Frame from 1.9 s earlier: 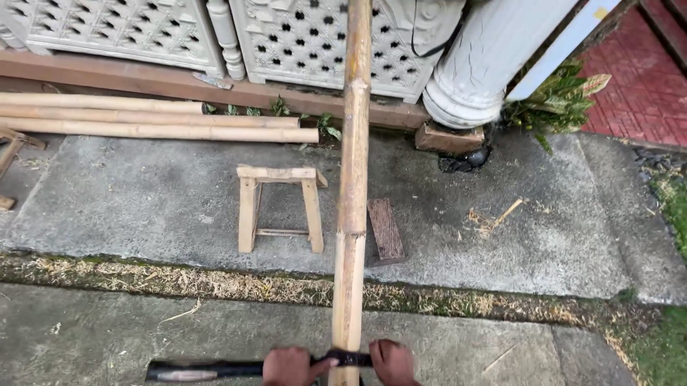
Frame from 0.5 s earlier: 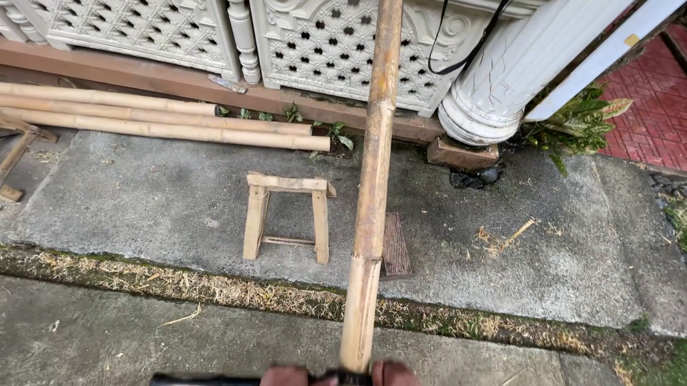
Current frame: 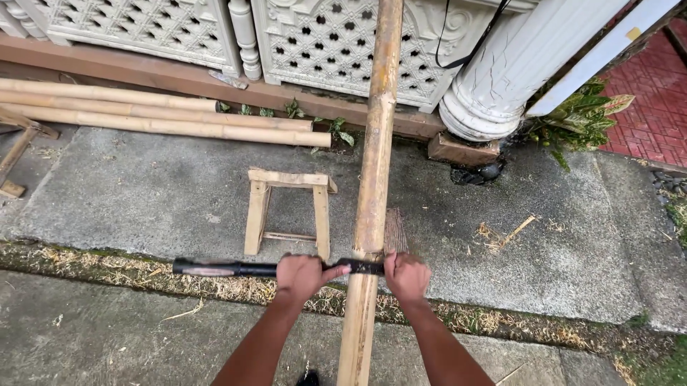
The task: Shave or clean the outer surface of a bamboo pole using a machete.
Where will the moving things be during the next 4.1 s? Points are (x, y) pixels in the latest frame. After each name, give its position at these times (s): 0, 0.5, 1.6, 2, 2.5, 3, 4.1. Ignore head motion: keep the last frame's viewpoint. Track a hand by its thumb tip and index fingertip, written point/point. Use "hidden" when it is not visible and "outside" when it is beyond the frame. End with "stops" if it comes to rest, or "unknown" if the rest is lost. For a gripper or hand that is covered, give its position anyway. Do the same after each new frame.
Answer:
machete with long black handle: (275, 269) outside (276, 264) (273, 312) (279, 264) (277, 323) (279, 283)
left hand: (346, 276)/(311, 287) outside (351, 263)/(317, 276) (344, 310)/(310, 325) (348, 263)/(316, 278) (347, 326)/(313, 338) (343, 284)/(312, 294)
right hand: (393, 252)/(397, 270) (383, 362)/(386, 378) (397, 239)/(400, 262) (392, 285)/(396, 305) (394, 238)/(397, 258) (393, 299)/(397, 319) (388, 265)/(395, 282)

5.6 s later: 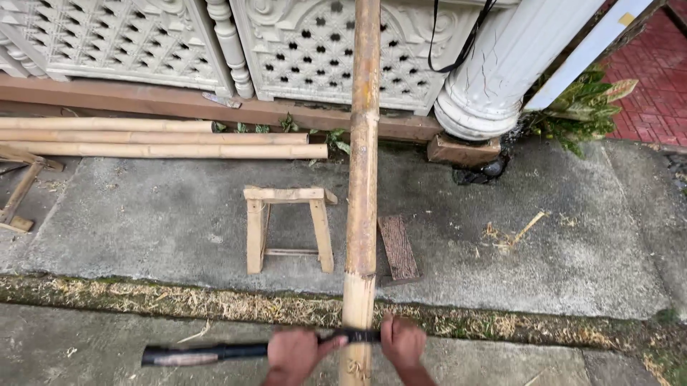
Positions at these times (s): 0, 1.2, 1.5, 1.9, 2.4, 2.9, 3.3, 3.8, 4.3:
machete with long black handle: (264, 350) (266, 346) (265, 326) (264, 347) (265, 315) outside (265, 370) (266, 363) outside
left hand: (343, 344)/(303, 360) (340, 350)/(303, 363) (339, 317)/(303, 337) (341, 349)/(303, 363) (341, 321)/(303, 334) outside (343, 373)/(304, 384) (341, 366)/(304, 382) outside
right hand: (390, 315)/(390, 334) (391, 325)/(392, 346) (390, 287)/(392, 307) (393, 323)/(392, 342) (392, 293)/(391, 314) (387, 355)/(391, 374) (393, 342)/(393, 363) (393, 330)/(394, 353) (388, 385)/outside

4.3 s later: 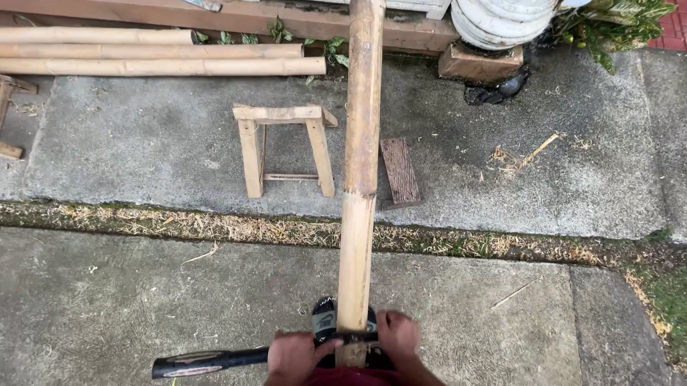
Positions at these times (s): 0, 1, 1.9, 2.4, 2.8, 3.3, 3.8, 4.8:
machete with long black handle: (264, 355) (265, 225) (272, 288) (270, 339) (267, 288) (270, 356) (268, 243) (271, 306)
left hand: (339, 345)/(306, 355) (345, 223)/(307, 242) (351, 277)/(316, 296) (346, 330)/(311, 342) (345, 281)/(309, 295) (345, 344)/(309, 354) (343, 245)/(310, 261) (346, 294)/(312, 312)
right hand: (385, 312)/(387, 328) (387, 192)/(388, 202) (394, 243)/(392, 257) (384, 303)/(387, 312) (392, 246)/(389, 261) (386, 306)/(383, 316) (391, 212)/(391, 230) (388, 258)/(391, 274)

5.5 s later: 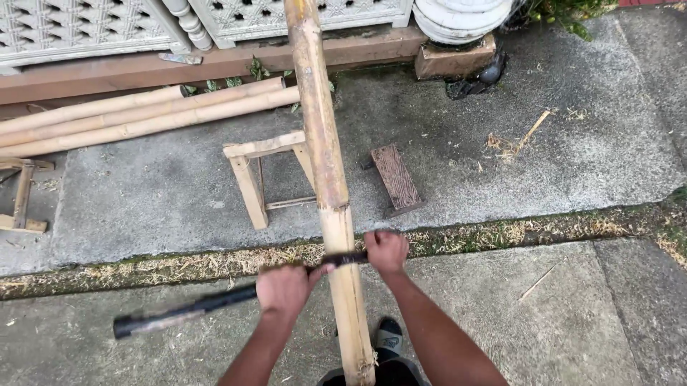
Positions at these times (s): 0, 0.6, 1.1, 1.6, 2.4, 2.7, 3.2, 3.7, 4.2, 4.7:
machete with long black handle: (253, 292) (260, 349) (270, 360) (253, 286) (260, 321) (337, 362) (274, 372) (274, 369) (274, 351) (270, 341)
left hand: (326, 274)/(294, 296) (333, 320)/(299, 341) (342, 336)/(308, 354) (331, 267)/(298, 287) (336, 296)/(304, 318) (347, 359)/(314, 378) (348, 347)/(317, 361) (346, 344)/(313, 363) (345, 332)/(313, 347) (346, 325)/(315, 342)
right hand: (370, 234)/(374, 249) (372, 274)/(377, 285) (377, 301)/(381, 306) (368, 227)/(376, 241) (370, 258)/(374, 270) (378, 319)/(383, 326) (378, 309)/(384, 320) (373, 309)/(378, 315) (375, 298)/(378, 307) (374, 291)/(377, 303)

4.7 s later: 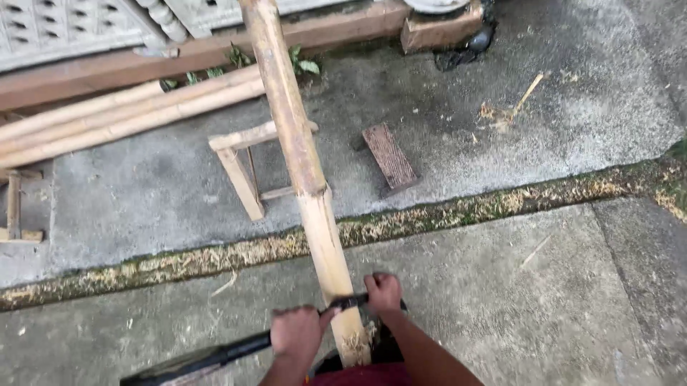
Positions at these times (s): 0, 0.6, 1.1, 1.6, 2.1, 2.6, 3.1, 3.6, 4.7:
machete with long black handle: (265, 340) (329, 352) (268, 360) (275, 365) (273, 356) (278, 364) (282, 381) (332, 356) (322, 322)
left hand: (338, 319)/(309, 338) (339, 352)/(305, 361) (340, 338)/(309, 357) (345, 338)/(315, 356) (344, 331)/(314, 346) (348, 334)/(322, 344) (350, 348)/(320, 367) (344, 342)/(316, 351) (333, 305)/(302, 325)
right hand: (368, 282)/(372, 294) (369, 309)/(375, 316) (371, 297)/(378, 306) (374, 299)/(379, 307) (373, 292)/(379, 297) (377, 294)/(384, 303) (377, 308)/(386, 316) (373, 301)/(380, 305) (367, 276)/(372, 285)

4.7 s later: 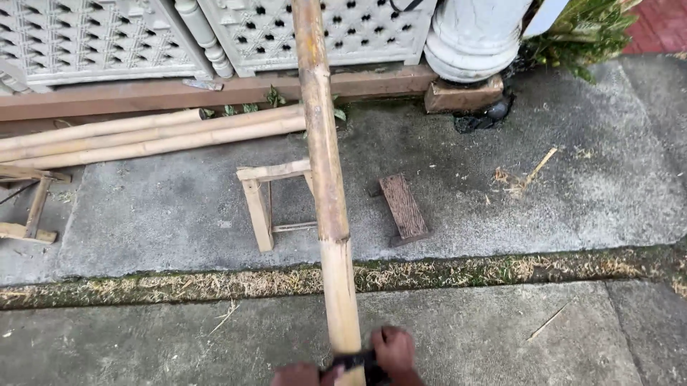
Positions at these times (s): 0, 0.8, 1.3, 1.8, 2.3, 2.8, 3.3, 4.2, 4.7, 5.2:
machete with long black handle: (327, 371) (255, 303) (346, 344) (257, 317) (253, 270) (252, 299) (251, 335) (245, 278) (259, 285) (261, 324)
left hand: (341, 356)/(308, 373) (337, 274)/(305, 293) (342, 323)/(313, 338) (335, 287)/(304, 307) (340, 248)/(307, 270) (334, 271)/(303, 292) (331, 301)/(295, 321) (324, 265)/(289, 285) (337, 262)/(302, 280) (338, 295)/(308, 317)
right hand: (376, 326)/(381, 336) (365, 247)/(368, 257) (372, 310)/(377, 316) (369, 255)/(369, 268) (369, 220)/(371, 232) (368, 244)/(368, 256) (369, 269)/(372, 282) (371, 229)/(375, 243) (376, 234)/(380, 240) (373, 264)/(374, 274)

